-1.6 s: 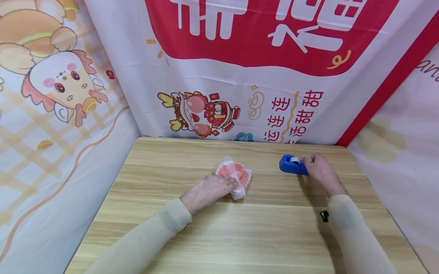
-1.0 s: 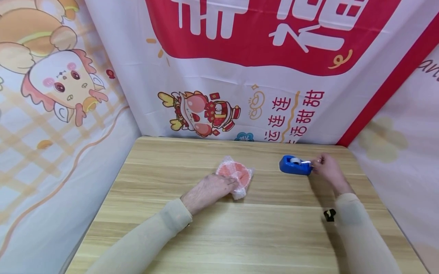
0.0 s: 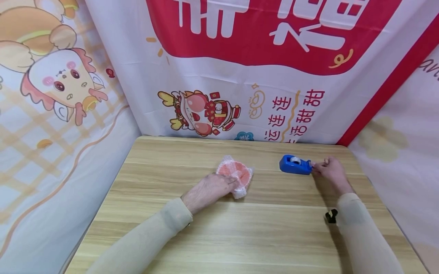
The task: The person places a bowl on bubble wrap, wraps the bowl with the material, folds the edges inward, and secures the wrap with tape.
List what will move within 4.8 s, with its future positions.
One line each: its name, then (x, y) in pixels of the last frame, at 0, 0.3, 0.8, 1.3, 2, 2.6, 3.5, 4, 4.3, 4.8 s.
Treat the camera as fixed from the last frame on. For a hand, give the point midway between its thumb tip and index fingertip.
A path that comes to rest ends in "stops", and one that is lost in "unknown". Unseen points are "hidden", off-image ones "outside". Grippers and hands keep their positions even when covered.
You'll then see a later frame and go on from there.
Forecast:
orange bowl in bubble wrap: (234, 177) (234, 177) (235, 176) (235, 176) (235, 176) (238, 180) (239, 185) stops
strip of clear tape: (310, 164) (311, 164) (312, 165) (311, 165) (311, 169) hidden hidden (273, 170) (263, 171) (251, 173)
left hand: (229, 188) (229, 188) (228, 187) (229, 187) (230, 188) (234, 193) (237, 198) (235, 199) (237, 194) (238, 169)
right hand: (315, 165) (315, 165) (315, 165) (315, 165) (312, 169) (318, 157) (284, 163) (272, 172) (266, 172) (257, 177)

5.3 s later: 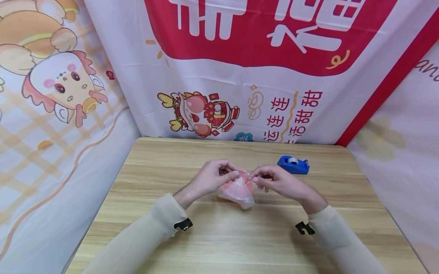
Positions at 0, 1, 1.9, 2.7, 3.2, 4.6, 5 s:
left hand: (235, 174) (228, 177) (229, 182) (229, 176) (229, 181) (230, 182) (230, 185)
right hand: (248, 180) (245, 181) (240, 183) (241, 177) (241, 176) (239, 181) (239, 181)

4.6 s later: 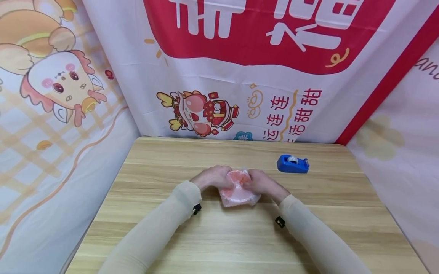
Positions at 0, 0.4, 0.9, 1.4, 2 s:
orange bowl in bubble wrap: (239, 188) (239, 188) (238, 187) (231, 172) (230, 175)
left hand: (230, 181) (230, 184) (227, 181) (220, 165) (217, 171)
right hand: (239, 180) (239, 180) (239, 176) (246, 166) (252, 162)

